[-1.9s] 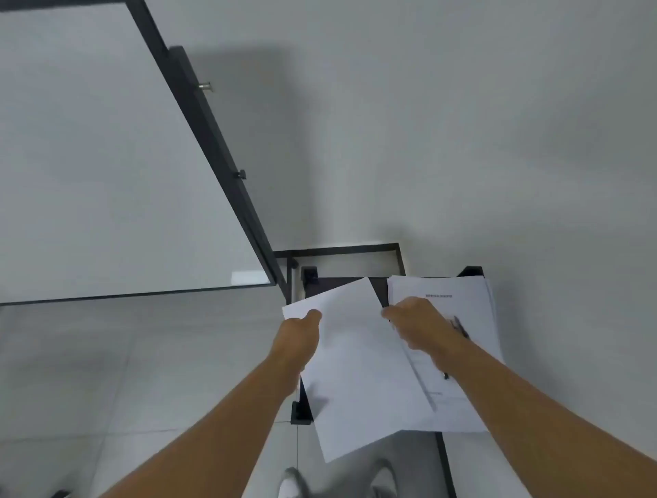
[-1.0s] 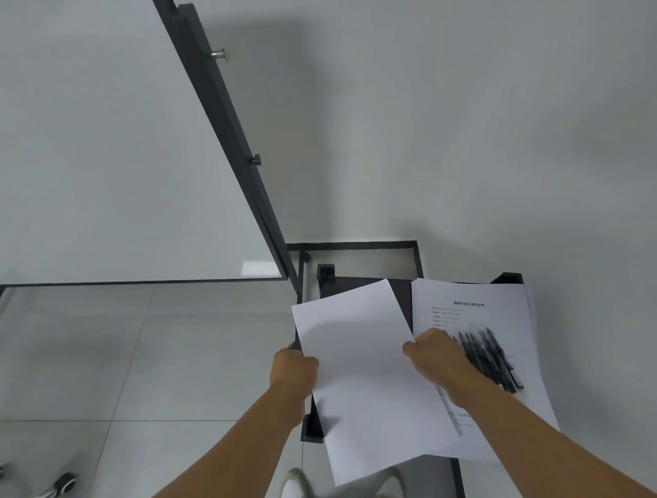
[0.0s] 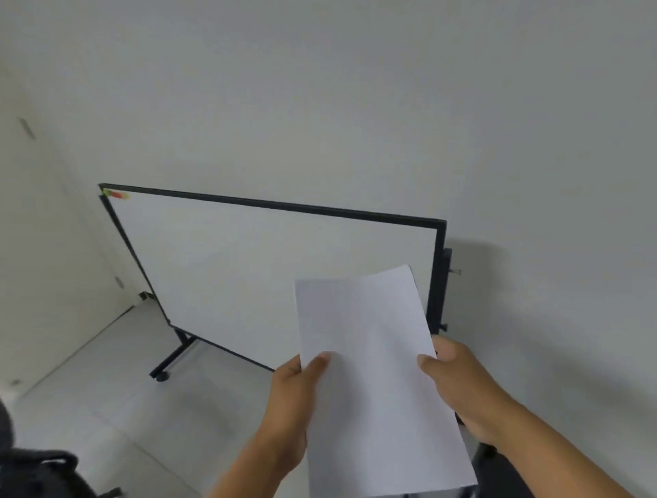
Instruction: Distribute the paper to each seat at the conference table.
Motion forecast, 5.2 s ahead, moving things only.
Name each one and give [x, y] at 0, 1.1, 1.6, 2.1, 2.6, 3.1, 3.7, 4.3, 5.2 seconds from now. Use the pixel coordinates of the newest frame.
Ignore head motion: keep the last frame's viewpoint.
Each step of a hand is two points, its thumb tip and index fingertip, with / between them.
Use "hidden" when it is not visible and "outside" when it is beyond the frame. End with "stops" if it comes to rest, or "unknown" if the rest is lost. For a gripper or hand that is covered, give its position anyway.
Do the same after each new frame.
stack of white paper: [378, 385] outside outside outside outside outside outside outside outside
left hand: [330, 361]/[344, 365] outside outside outside outside outside outside outside unknown
right hand: [425, 357]/[403, 349] outside outside outside outside outside outside outside outside

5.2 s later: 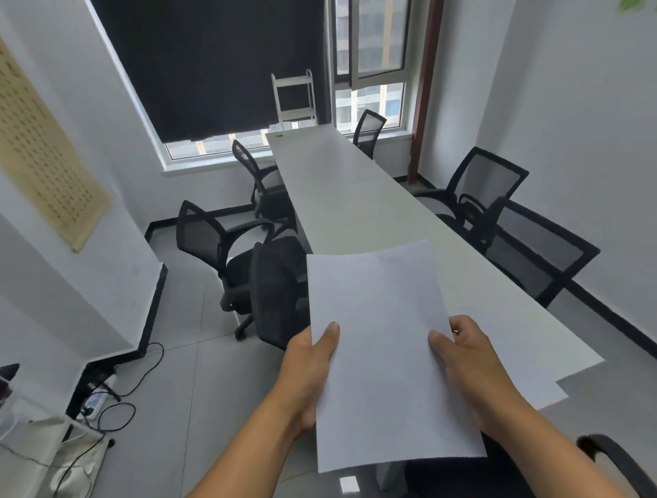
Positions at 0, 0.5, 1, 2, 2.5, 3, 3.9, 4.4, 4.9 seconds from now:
stack of white paper: [385, 357] [336, 313] [342, 254] [337, 261] [333, 246] [331, 236] [313, 223] [288, 204] [271, 187]
left hand: [336, 328]/[349, 329] [301, 291]/[313, 295] [320, 236]/[329, 242] [334, 234]/[339, 243] [330, 227]/[335, 235] [330, 218]/[335, 229] [307, 204]/[314, 210] [278, 196]/[285, 199] [269, 177]/[275, 181]
right hand: [432, 330]/[431, 329] [375, 307]/[377, 305] [373, 255]/[374, 257] [358, 283]/[350, 286] [378, 314]/[372, 313] [384, 316]/[379, 318] [326, 235]/[325, 234] [300, 212]/[299, 208] [279, 192]/[280, 188]

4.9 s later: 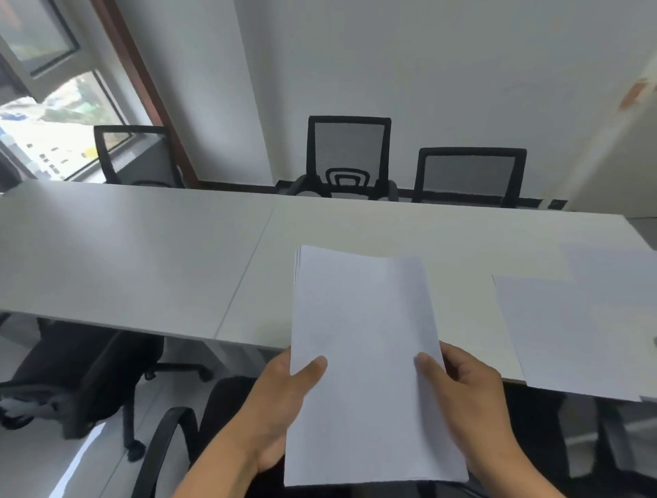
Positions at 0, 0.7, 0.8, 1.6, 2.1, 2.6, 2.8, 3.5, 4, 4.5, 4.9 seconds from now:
stack of white paper: [370, 368] [367, 327] [363, 324] [336, 303] [351, 310] [368, 317] [373, 318] [292, 307] [131, 330] [147, 310] [187, 296]
white paper sheet: hidden [389, 326] [393, 324] [428, 322] [433, 320] [442, 315] [442, 313] [422, 313] stops
left hand: [324, 356]/[336, 348] [325, 310]/[340, 315] [325, 307]/[338, 311] [302, 295]/[317, 299] [310, 298]/[324, 302] [325, 305]/[339, 308] [328, 305]/[343, 308] [240, 295]/[262, 298] [78, 303]/[111, 306] [106, 290]/[127, 292] [157, 280]/[174, 284]
right hand: [423, 356]/[413, 349] [427, 319]/[425, 326] [429, 314]/[428, 322] [455, 318]/[456, 324] [444, 319]/[450, 322] [444, 321]/[450, 323] [443, 321]/[454, 321] [333, 297]/[325, 288] [184, 330]/[184, 333] [193, 300]/[207, 286] [222, 295]/[227, 301]

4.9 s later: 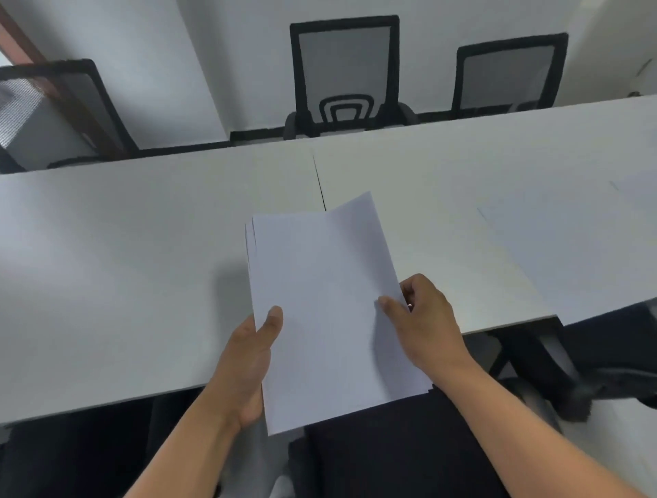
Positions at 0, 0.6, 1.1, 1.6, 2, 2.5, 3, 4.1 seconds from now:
stack of white paper: [331, 313] [309, 297] [274, 308] [278, 304] [276, 302] [220, 306] [96, 334] outside
white paper sheet: hidden [333, 310] [370, 299] [406, 296] [413, 295] [412, 275] stops
left hand: [274, 304]/[294, 302] [261, 289]/[279, 292] [237, 295]/[258, 299] [215, 295]/[245, 299] [208, 297]/[240, 299] [143, 296]/[181, 298] outside/[39, 328] outside
right hand: [385, 295]/[398, 302] [371, 282]/[373, 285] [402, 279]/[404, 274] [427, 285]/[433, 274] [430, 301]/[446, 281] [269, 240]/[297, 279] [173, 280]/[172, 296] [151, 316]/[141, 327]

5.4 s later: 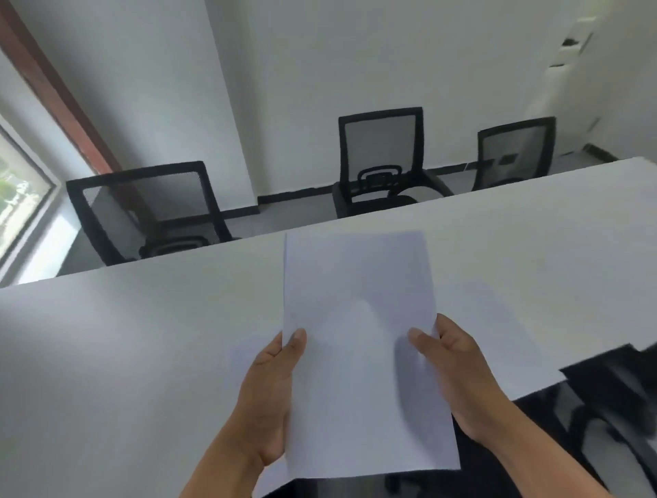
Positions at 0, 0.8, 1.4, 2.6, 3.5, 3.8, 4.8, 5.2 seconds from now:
stack of white paper: [364, 354] hidden hidden hidden hidden outside outside outside

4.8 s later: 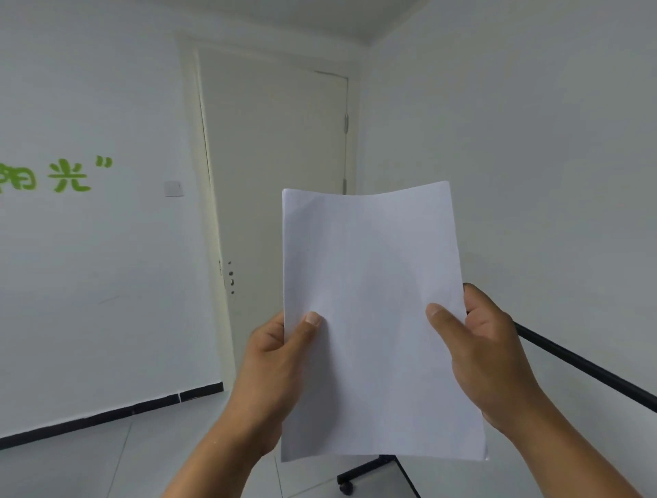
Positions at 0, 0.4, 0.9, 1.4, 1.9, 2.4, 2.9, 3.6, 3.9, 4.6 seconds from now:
stack of white paper: [378, 323] [341, 270] [291, 251] [227, 238] [171, 234] [112, 241] [16, 238] outside outside outside
left hand: [312, 315]/[331, 324] [302, 269]/[314, 273] [262, 252]/[275, 255] [201, 243]/[211, 247] [151, 238]/[162, 241] [92, 246]/[103, 244] outside outside outside outside
right hand: [434, 307]/[421, 293] [371, 254]/[370, 262] [309, 238]/[306, 245] [243, 224]/[241, 232] [181, 226]/[182, 230] [117, 231]/[119, 235] [24, 225]/[24, 230] outside outside outside

